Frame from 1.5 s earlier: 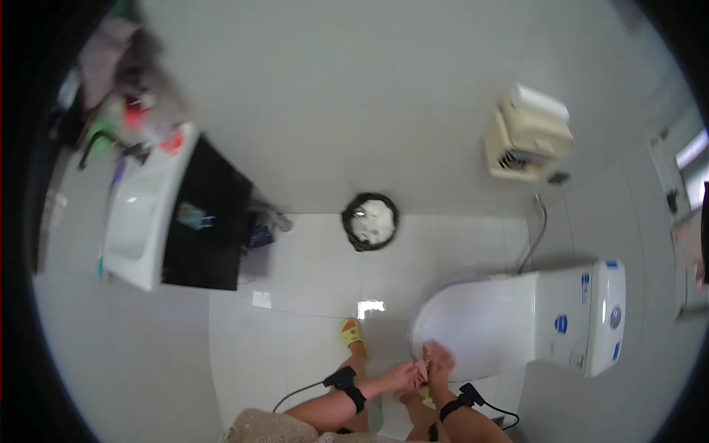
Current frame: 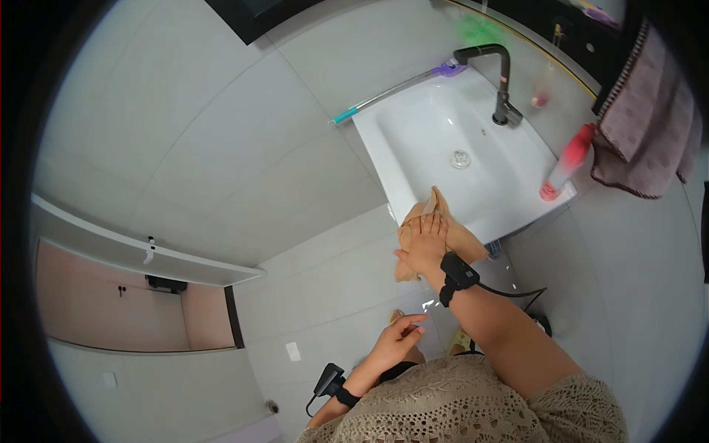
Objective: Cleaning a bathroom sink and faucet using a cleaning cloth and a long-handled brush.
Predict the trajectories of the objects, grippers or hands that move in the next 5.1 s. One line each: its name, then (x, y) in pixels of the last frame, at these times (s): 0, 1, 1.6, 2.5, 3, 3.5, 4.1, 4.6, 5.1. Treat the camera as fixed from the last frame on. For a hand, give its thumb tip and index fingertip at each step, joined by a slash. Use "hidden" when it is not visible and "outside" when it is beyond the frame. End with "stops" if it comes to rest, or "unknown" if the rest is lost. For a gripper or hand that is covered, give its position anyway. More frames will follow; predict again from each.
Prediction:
tan cleaning cloth: (434, 230) (406, 160) (417, 148) (442, 176) (459, 188) (431, 198) (508, 162) (515, 176) (484, 131)
left hand: (422, 331)/(424, 319) (351, 223)/(357, 218) (373, 146)/(379, 144) (420, 185)/(428, 182) (434, 206)/(445, 199) (410, 181)/(412, 183) (396, 157)/(399, 155) stops
right hand: (399, 248)/(416, 215) (387, 168)/(397, 149) (404, 136)/(427, 141) (439, 185)/(457, 182) (464, 190)/(481, 180) (445, 211)/(449, 212) (513, 142)/(537, 148) (522, 166)/(543, 173) (477, 136)/(494, 131)

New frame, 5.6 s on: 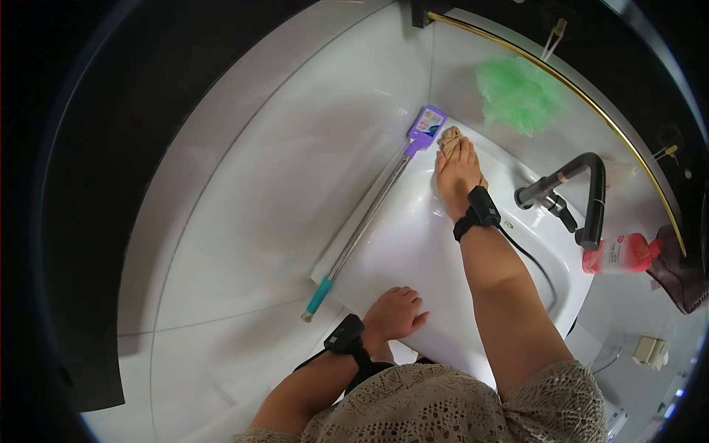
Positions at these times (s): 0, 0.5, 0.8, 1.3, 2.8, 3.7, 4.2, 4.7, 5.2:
tan cleaning cloth: (452, 144) (482, 204) (504, 226) (538, 241) (426, 327) (525, 340) (458, 343) (449, 319) (480, 279)
left hand: (426, 315)/(415, 308) (437, 301)/(423, 296) (435, 290)/(421, 285) (432, 284)/(418, 279) (425, 291)/(418, 292) (411, 293)/(398, 293) (423, 320)/(424, 315) (433, 288)/(445, 282) (459, 182)/(472, 188)
right hand: (441, 154)/(461, 142) (494, 181)/(495, 161) (525, 210)/(531, 193) (562, 235)/(571, 225) (428, 345)/(447, 330) (527, 357)/(544, 359) (450, 354)/(468, 352) (439, 354)/(469, 334) (493, 353)/(520, 348)

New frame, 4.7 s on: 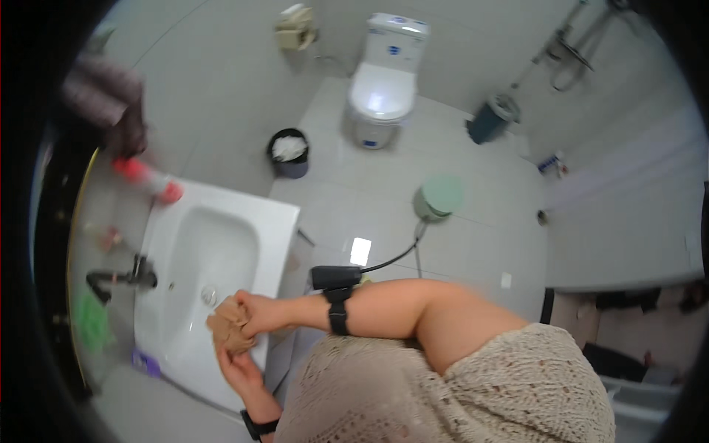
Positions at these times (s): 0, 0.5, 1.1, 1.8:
tan cleaning cloth: (230, 324) (202, 304) (223, 233) hidden
left hand: (216, 344)/(219, 328) (160, 332)/(164, 317) unknown
right hand: (241, 337)/(230, 306) (222, 289)/(220, 257) (205, 279)/(202, 273) (227, 292)/(223, 284)

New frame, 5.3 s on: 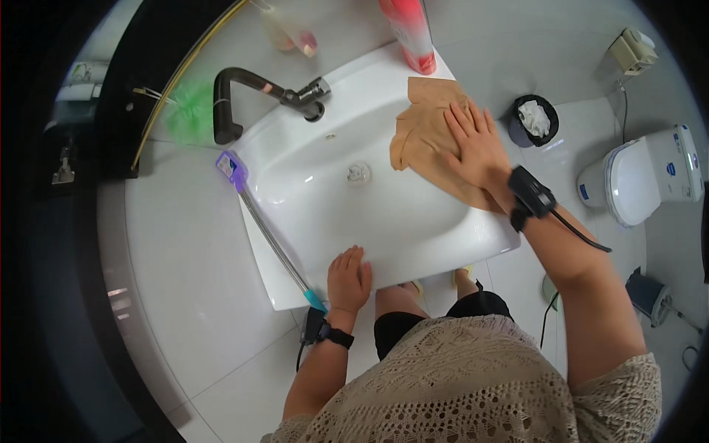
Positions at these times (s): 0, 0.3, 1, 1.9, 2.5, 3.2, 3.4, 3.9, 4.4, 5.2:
tan cleaning cloth: (438, 138) (452, 198) (374, 259) (277, 207) (316, 152) (370, 98) (363, 100) (366, 95) (374, 104) (459, 198)
left hand: (367, 265)/(361, 251) (370, 263)/(365, 250) (319, 272)/(312, 263) (292, 275)/(281, 259) (300, 280)/(289, 266) (298, 278)/(291, 266) (298, 280)/(291, 267) (299, 281)/(292, 267) (296, 277)/(292, 264) (290, 273)/(289, 264)
right hand: (449, 151)/(453, 110) (459, 227)/(463, 187) (343, 290)/(340, 257) (262, 211)/(265, 188) (326, 151)/(318, 135) (363, 73)/(383, 56) (363, 84)/(369, 66) (357, 81)/(381, 62) (379, 97)/(388, 79) (482, 222)/(495, 195)

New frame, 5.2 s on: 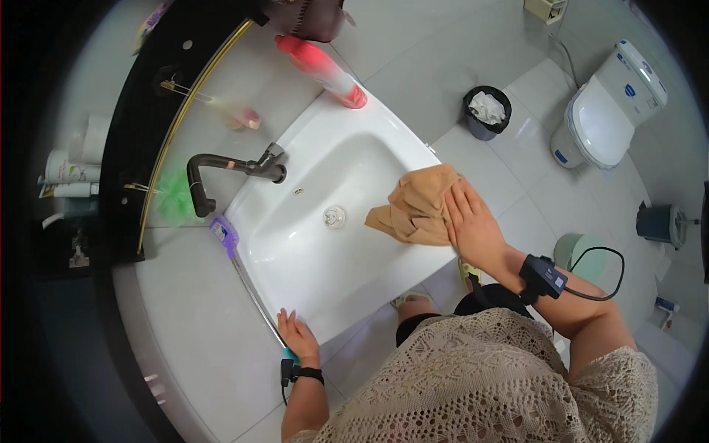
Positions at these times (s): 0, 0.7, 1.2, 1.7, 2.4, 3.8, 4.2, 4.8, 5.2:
tan cleaning cloth: (419, 206) (356, 290) (411, 208) (321, 307) (321, 257) (312, 250) (336, 276) (412, 209) (426, 201)
left hand: (296, 321)/(294, 313) (298, 318)/(296, 310) (299, 312)/(298, 305) (298, 312)/(297, 305) (340, 267)/(332, 257) (332, 263)/(319, 249) (344, 298)/(341, 276) (456, 244)/(455, 205) (464, 238)/(464, 197)
right hand: (448, 220)/(452, 191) (387, 308)/(368, 292) (425, 215)/(441, 185) (332, 322)/(332, 302) (421, 237)/(426, 218) (418, 241)/(422, 224) (425, 235)/(427, 218) (442, 209)/(437, 187) (446, 221)/(452, 195)

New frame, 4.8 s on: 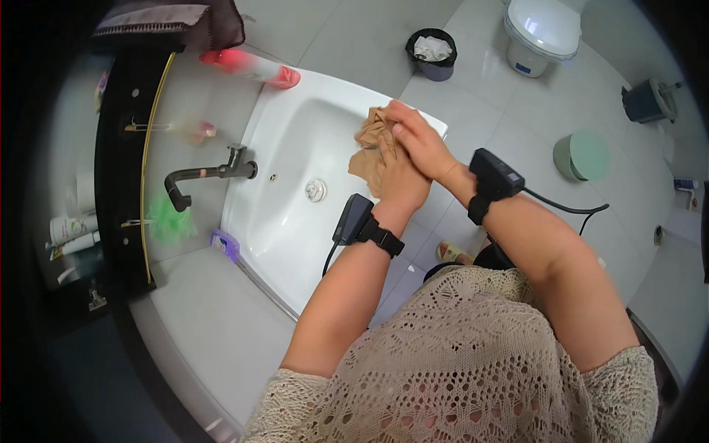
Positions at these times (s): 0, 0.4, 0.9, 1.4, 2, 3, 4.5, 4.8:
tan cleaning cloth: (374, 147) (381, 133) (373, 170) (385, 195) (327, 210) (306, 246) (382, 149) (366, 128)
left hand: (431, 165)/(413, 127) (437, 156)/(418, 117) (406, 201)/(385, 171) (361, 234)/(350, 224) (264, 243)/(271, 241) (278, 281)/(275, 275) (428, 171)/(394, 143) (401, 136)/(372, 128)
right hand: (395, 130)/(384, 114) (405, 141)/(402, 117) (380, 198)/(375, 172) (407, 182)/(418, 160) (373, 143)/(374, 140) (327, 213)/(322, 213) (407, 151)/(394, 126) (372, 125)/(363, 103)

